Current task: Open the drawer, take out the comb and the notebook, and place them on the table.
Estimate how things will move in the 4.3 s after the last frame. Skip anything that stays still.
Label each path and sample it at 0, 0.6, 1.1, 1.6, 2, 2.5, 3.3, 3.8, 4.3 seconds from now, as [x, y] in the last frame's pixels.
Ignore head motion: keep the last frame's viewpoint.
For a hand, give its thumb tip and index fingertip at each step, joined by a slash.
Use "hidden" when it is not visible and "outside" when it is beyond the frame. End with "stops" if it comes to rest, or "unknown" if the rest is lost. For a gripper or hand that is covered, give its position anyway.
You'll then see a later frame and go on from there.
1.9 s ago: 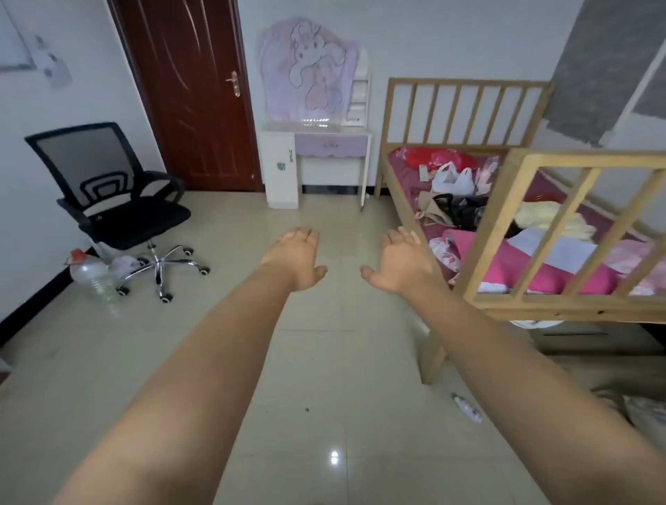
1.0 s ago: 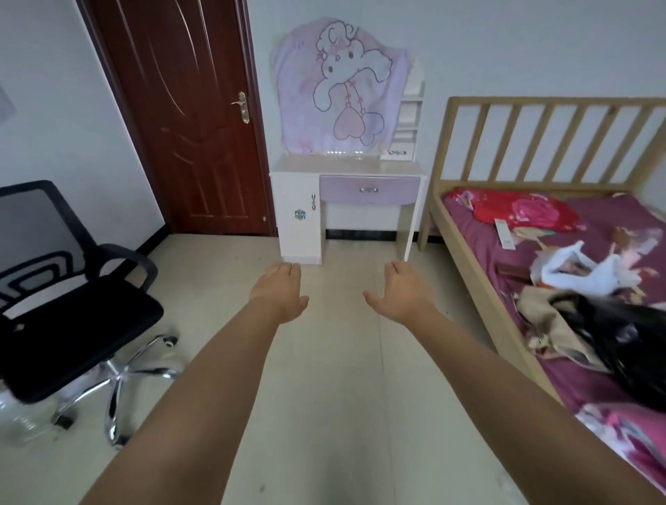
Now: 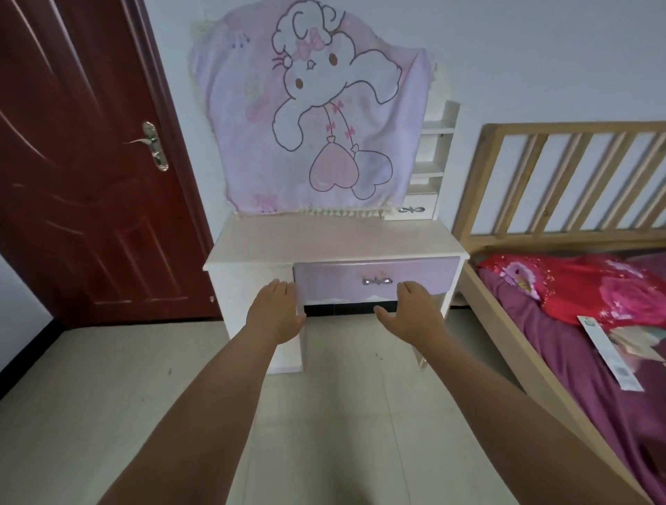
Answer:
lilac wooden drawer: [377, 280] [377, 280] [376, 275] [380, 287] [381, 286] [382, 296] [381, 315] stops
teal wide-tooth comb: hidden hidden hidden hidden [357, 232] [357, 232] [346, 262] [345, 276] [344, 242]
teal rat-tail comb: hidden hidden hidden hidden [398, 244] [398, 244] [406, 284] [407, 288] [375, 248]
left hand: [303, 307]/[290, 283] [334, 246]/[328, 238] [344, 266]/[340, 267] [341, 284]/[341, 278] [344, 293]/[345, 284] [347, 317]/[351, 304] [340, 294]/[339, 292] [347, 297]/[344, 295] [335, 273]/[335, 275]
right hand: [377, 305]/[398, 293] [391, 254]/[397, 257] [379, 276]/[380, 279] [383, 292]/[385, 289] [391, 288]/[391, 280] [400, 314]/[400, 301] [407, 294]/[405, 297] [400, 299]/[400, 304] [368, 249]/[373, 262]

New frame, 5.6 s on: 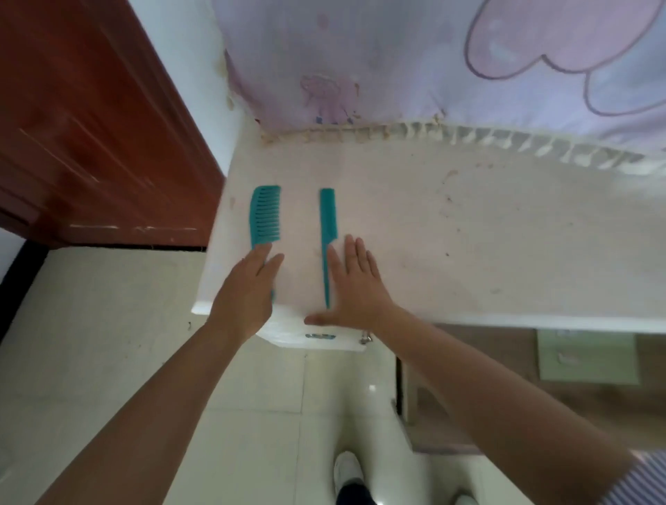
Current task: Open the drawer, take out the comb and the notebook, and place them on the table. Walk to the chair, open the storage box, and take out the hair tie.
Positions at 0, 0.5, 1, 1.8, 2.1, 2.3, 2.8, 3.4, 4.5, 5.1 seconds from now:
lilac wooden drawer: [552, 401] [552, 401] [552, 401] [552, 401] [552, 401] [552, 401] [552, 401] [587, 392] [646, 349] outside
teal wide-tooth comb: [264, 237] [275, 246] stops
green notebook: [588, 356] [588, 356] [590, 372] [488, 308] [425, 272] [411, 271] [423, 252] [431, 251] stops
left hand: [257, 283]/[270, 248] [522, 396]/[506, 382] [550, 384]/[529, 377] [439, 316]/[418, 305] [400, 310]/[366, 287] [393, 321]/[369, 294] [430, 296]/[414, 265] [500, 502]/[531, 477] [541, 317]/[494, 326] outside
right hand: [303, 316]/[331, 240] [619, 396]/[617, 378] [607, 381]/[608, 384] [525, 294]/[516, 293] [454, 239]/[453, 223] [432, 232]/[430, 222] [517, 327]/[504, 307] [653, 485]/[660, 476] [629, 336]/[627, 323] outside/[442, 442]

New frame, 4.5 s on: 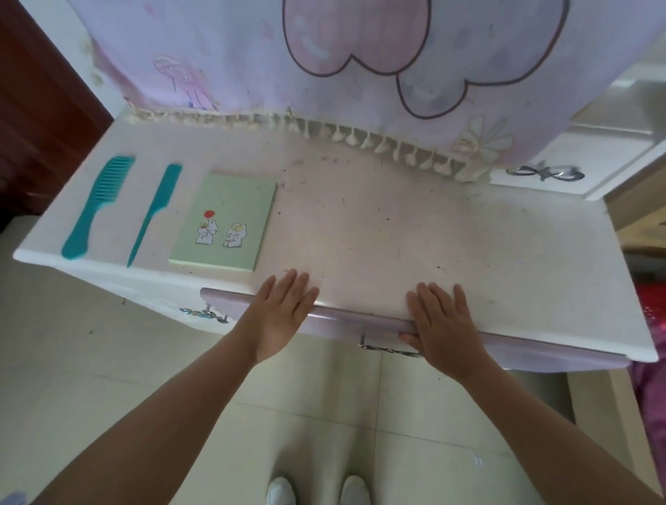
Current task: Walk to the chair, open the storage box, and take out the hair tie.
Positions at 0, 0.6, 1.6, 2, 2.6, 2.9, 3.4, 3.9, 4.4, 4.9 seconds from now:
lilac wooden drawer: [401, 333] [362, 407] hidden hidden hidden hidden hidden hidden hidden hidden
left hand: [295, 289]/[289, 302] [78, 480]/[39, 439] unknown
right hand: [397, 322]/[423, 315] [133, 443]/[131, 380] unknown

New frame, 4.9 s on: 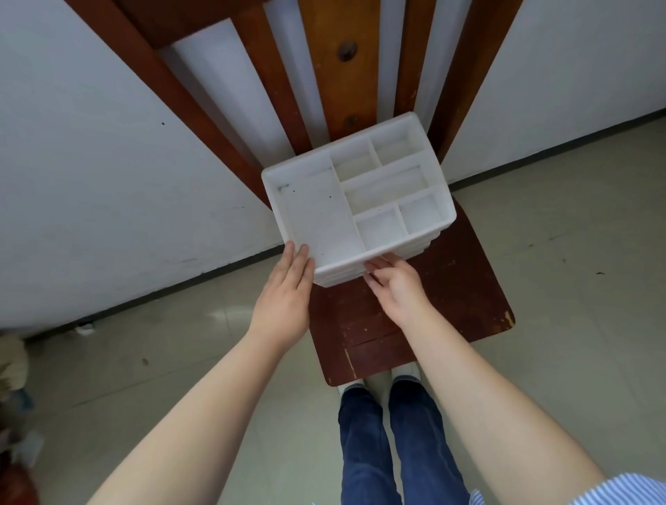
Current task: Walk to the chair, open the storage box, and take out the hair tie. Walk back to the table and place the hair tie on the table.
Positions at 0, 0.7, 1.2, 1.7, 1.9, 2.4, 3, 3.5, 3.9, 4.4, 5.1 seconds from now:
clear plastic drawer: [378, 261] [384, 259] [407, 293] [401, 298] [401, 298] [401, 298] [401, 298] [403, 273] [393, 260] hidden hidden
beige scrunchie: hidden hidden [401, 278] [395, 290] [393, 295] [396, 301] [401, 295] [424, 311] [399, 290] outside hidden
yellow hair tie: hidden hidden [383, 263] [383, 263] [381, 262] [379, 269] [397, 283] [488, 316] [613, 362] outside hidden
left hand: [282, 305]/[296, 271] [303, 310]/[307, 300] [316, 298]/[322, 277] [339, 366]/[324, 334] [338, 386]/[329, 344] [332, 381]/[330, 335] [350, 358]/[341, 315] [344, 313]/[327, 262] [336, 273]/[324, 237] outside unknown
right hand: [373, 276]/[373, 252] [378, 259]/[383, 239] [405, 332]/[409, 324] [390, 281]/[372, 262] [392, 277]/[382, 267] [408, 287]/[386, 272] [410, 288]/[410, 285] [437, 304]/[428, 303] [413, 281]/[408, 279] outside unknown

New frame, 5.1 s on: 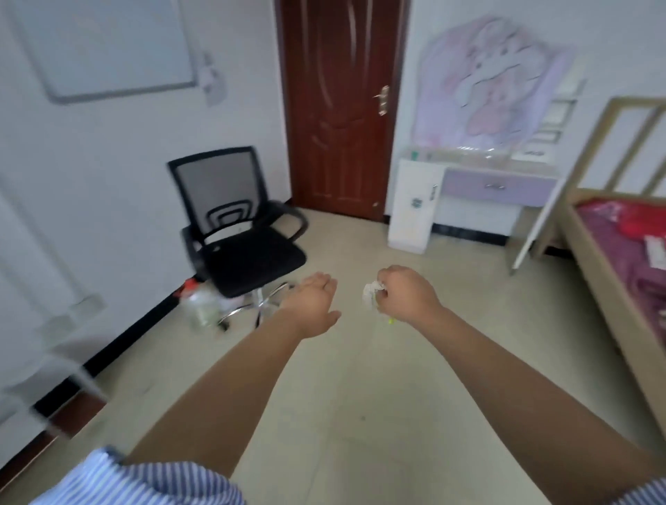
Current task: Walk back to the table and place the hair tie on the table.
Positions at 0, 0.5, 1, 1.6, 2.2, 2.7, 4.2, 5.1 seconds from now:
beige scrunchie: [375, 296] [455, 194] [470, 156] [479, 142] [475, 156] stops
yellow hair tie: [390, 318] [455, 200] [470, 159] [474, 154] [477, 151] [479, 156] [494, 162] [490, 157]
left hand: [341, 305]/[333, 270] [422, 195]/[417, 182] [441, 160]/[440, 152] [449, 145]/[447, 142] [457, 157]/[454, 154] [457, 163]/[451, 162] [460, 156]/[452, 161] [456, 157]/[448, 161]
right hand: [384, 287]/[385, 289] [463, 188]/[464, 188] [476, 155]/[479, 150] [482, 140]/[483, 140] [476, 162]/[477, 159] [477, 160]/[478, 165] [494, 170]/[494, 167] [474, 161]/[475, 167]

